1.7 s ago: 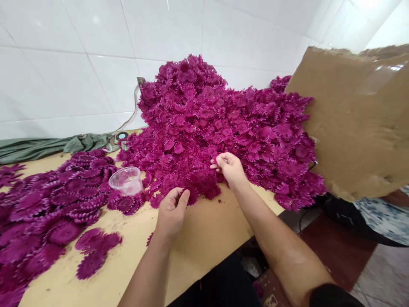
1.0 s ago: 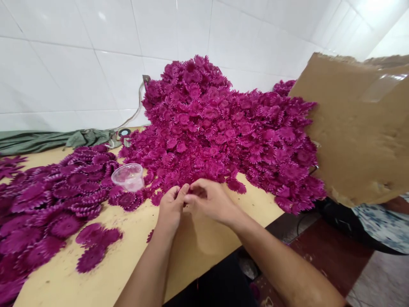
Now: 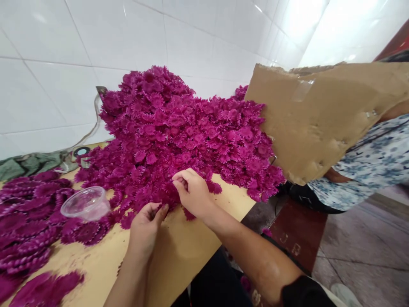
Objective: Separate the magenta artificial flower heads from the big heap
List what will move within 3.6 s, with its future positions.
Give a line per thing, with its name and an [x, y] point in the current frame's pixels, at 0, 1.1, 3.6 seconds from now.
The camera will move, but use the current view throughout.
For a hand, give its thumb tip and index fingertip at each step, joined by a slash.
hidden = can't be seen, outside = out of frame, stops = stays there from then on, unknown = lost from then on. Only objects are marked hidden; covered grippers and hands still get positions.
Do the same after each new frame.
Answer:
left hand: [172, 205]/[162, 213] [165, 202]/[160, 204] [165, 183]/[168, 181]
right hand: [175, 182]/[172, 182] [186, 177]/[185, 166] [200, 193]/[204, 192]

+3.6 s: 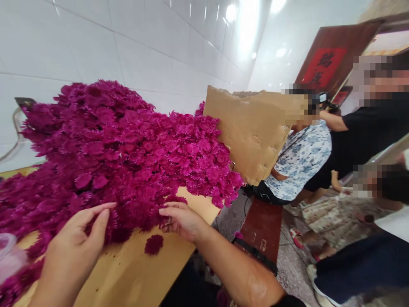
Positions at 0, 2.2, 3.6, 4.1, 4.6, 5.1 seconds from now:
small clump of magenta flower heads: hidden [99, 244] [81, 252] [61, 255] [57, 263] [83, 238]
left hand: [109, 211]/[116, 207] [94, 232]/[90, 265] [81, 235]/[80, 261] [63, 242]/[76, 251] [69, 247]/[69, 267] [90, 237]/[86, 254]
right hand: [153, 214]/[160, 212] [78, 251]/[97, 246] [70, 257]/[80, 256] [111, 200]/[114, 202] [147, 171]/[148, 173] [86, 239]/[86, 236]

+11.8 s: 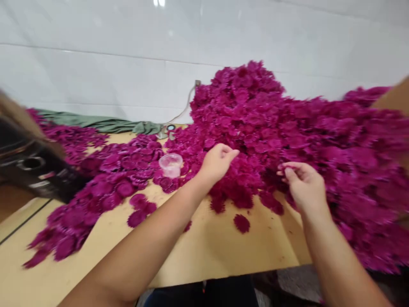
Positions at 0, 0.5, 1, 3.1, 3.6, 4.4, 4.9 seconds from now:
left hand: [235, 151]/[233, 156] [210, 135]/[214, 136] [211, 134]/[213, 143] unknown
right hand: [278, 164]/[278, 163] [188, 203]/[184, 199] unknown

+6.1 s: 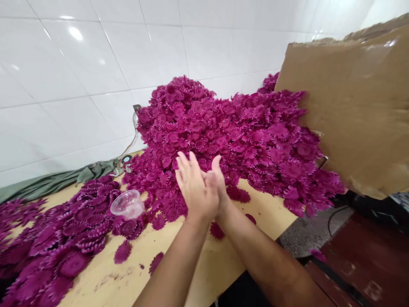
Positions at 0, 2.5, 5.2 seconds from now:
left hand: [204, 164]/[185, 151] [189, 187]/[188, 179] [136, 181]/[133, 180]
right hand: [215, 158]/[182, 153] [185, 178]/[186, 172] [186, 177]/[187, 179]

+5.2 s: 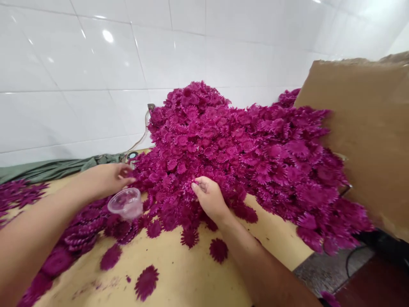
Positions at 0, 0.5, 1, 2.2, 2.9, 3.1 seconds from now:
stack of flat magenta flower heads: [194, 184] [182, 191] [178, 198] [177, 208] [174, 204] [171, 205]
left hand: [138, 180]/[135, 179] [190, 195]/[188, 192] [179, 194]/[175, 209] [184, 202]/[182, 208] [179, 204]/[183, 189] [176, 206]/[180, 197]
right hand: [191, 184]/[191, 186] [190, 187]/[184, 188] [177, 199]/[177, 197] [184, 154]/[190, 153] [167, 188]/[184, 187] [168, 190]/[181, 189]

